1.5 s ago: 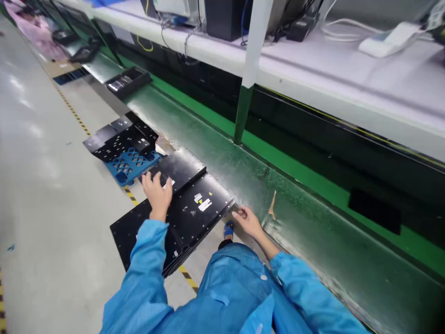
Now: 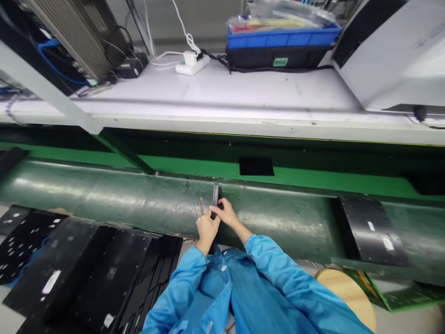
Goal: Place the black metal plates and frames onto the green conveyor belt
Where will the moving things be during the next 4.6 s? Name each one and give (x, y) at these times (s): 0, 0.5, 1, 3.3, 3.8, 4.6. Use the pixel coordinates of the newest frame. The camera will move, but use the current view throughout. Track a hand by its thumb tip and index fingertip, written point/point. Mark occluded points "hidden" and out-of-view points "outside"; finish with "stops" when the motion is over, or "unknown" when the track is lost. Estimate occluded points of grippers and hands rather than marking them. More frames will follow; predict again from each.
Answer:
black metal plate with white and yellow labels: (214, 202) (208, 206) (191, 205) stops
black metal frame with slots: (218, 204) (214, 210) (236, 211) (242, 218) stops
glossy black sheet: (256, 166) (256, 166) (256, 166) (244, 217) stops
left hand: (217, 215)/(214, 213) (202, 214)/(205, 214) (177, 205)/(178, 206) (233, 227)/(230, 228) (229, 233)/(224, 234) (227, 236)/(222, 238)
right hand: (211, 208)/(218, 207) (202, 205)/(211, 203) (249, 202)/(247, 201) (255, 217)/(255, 214) (253, 237)/(259, 236) (252, 240)/(257, 242)

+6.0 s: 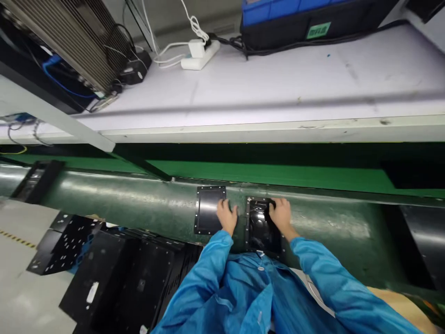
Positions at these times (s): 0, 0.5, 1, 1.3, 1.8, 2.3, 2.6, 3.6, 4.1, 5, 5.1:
black metal plate with white and yellow labels: (210, 210) (208, 214) (242, 218) (256, 230) (263, 232) (262, 236) (288, 243) hidden hidden hidden hidden
black metal plate with white label: hidden hidden hidden hidden hidden hidden hidden (205, 311) (145, 284) (209, 225) (232, 219)
black metal frame with slots: hidden hidden hidden hidden hidden hidden hidden hidden hidden (213, 226) (235, 220)
left hand: (234, 206)/(227, 200) (197, 217)/(197, 218) unknown
right hand: (267, 205)/(267, 201) (212, 227)/(220, 219) (253, 224)/(252, 227) (272, 237)/(271, 243) (284, 238)/(281, 236) (277, 230)/(281, 236) (313, 240)/(316, 244) unknown

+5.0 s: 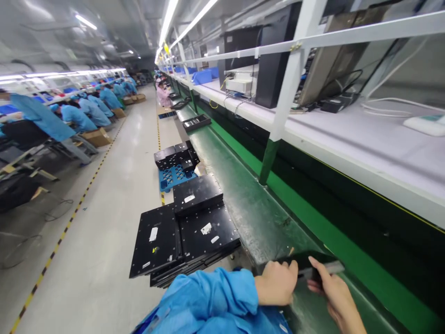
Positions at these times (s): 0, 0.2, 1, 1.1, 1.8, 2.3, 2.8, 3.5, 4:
black metal plate with white label: (309, 270) (334, 295) (311, 281) (297, 275) (291, 269) (258, 257) (267, 255) stops
black metal frame with slots: (311, 275) (336, 300) (321, 299) (308, 293) (301, 284) (296, 295) outside outside outside
left hand: (293, 300)/(295, 268) (318, 316)/(314, 291) (309, 293)/(306, 286) (302, 289)/(297, 285) (310, 268)/(303, 271) (260, 241)/(259, 247) (295, 258)/(291, 249) (401, 321)/(423, 302) (417, 327)/(392, 308)
right hand: (308, 261)/(312, 271) (333, 276)/(339, 296) (305, 280)/(302, 286) (303, 280)/(302, 287) (304, 268)/(308, 268) (299, 264)/(303, 267) outside outside outside

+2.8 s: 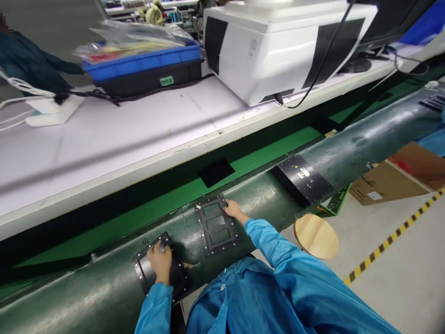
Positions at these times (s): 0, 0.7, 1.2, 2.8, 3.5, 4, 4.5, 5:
black metal frame with slots: (216, 225) (221, 217) (225, 228) stops
glossy black sheet: (216, 173) (216, 171) (207, 188) hidden hidden (230, 233) (222, 227) (219, 229)
left hand: (165, 245)/(160, 242) (204, 185)/(196, 170) (194, 198)/(189, 201) unknown
right hand: (225, 209)/(223, 204) (243, 211)/(240, 212) (230, 207)/(228, 213) unknown

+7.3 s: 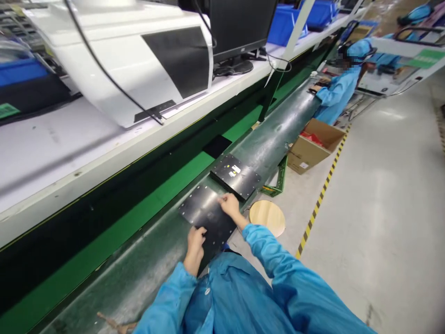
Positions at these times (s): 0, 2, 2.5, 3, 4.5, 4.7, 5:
black metal plate with white label: (207, 221) hidden hidden hidden (242, 167) stops
black metal plate with white label: hidden outside outside (99, 330) outside stops
black metal frame with slots: hidden hidden hidden outside (159, 259) stops
glossy black sheet: (217, 146) (217, 146) (217, 146) (217, 146) (217, 146) (195, 155) (164, 168)
left hand: (204, 231)/(202, 229) outside unknown

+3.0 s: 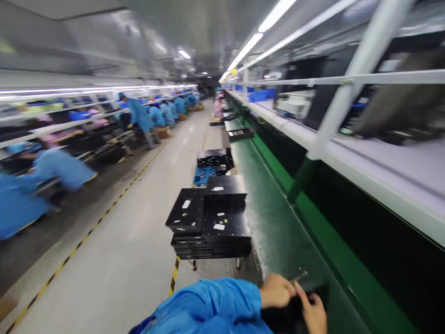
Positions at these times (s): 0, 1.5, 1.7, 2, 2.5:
black metal plate with white label: (292, 292) (276, 274) stops
black metal frame with slots: (300, 304) outside outside outside outside

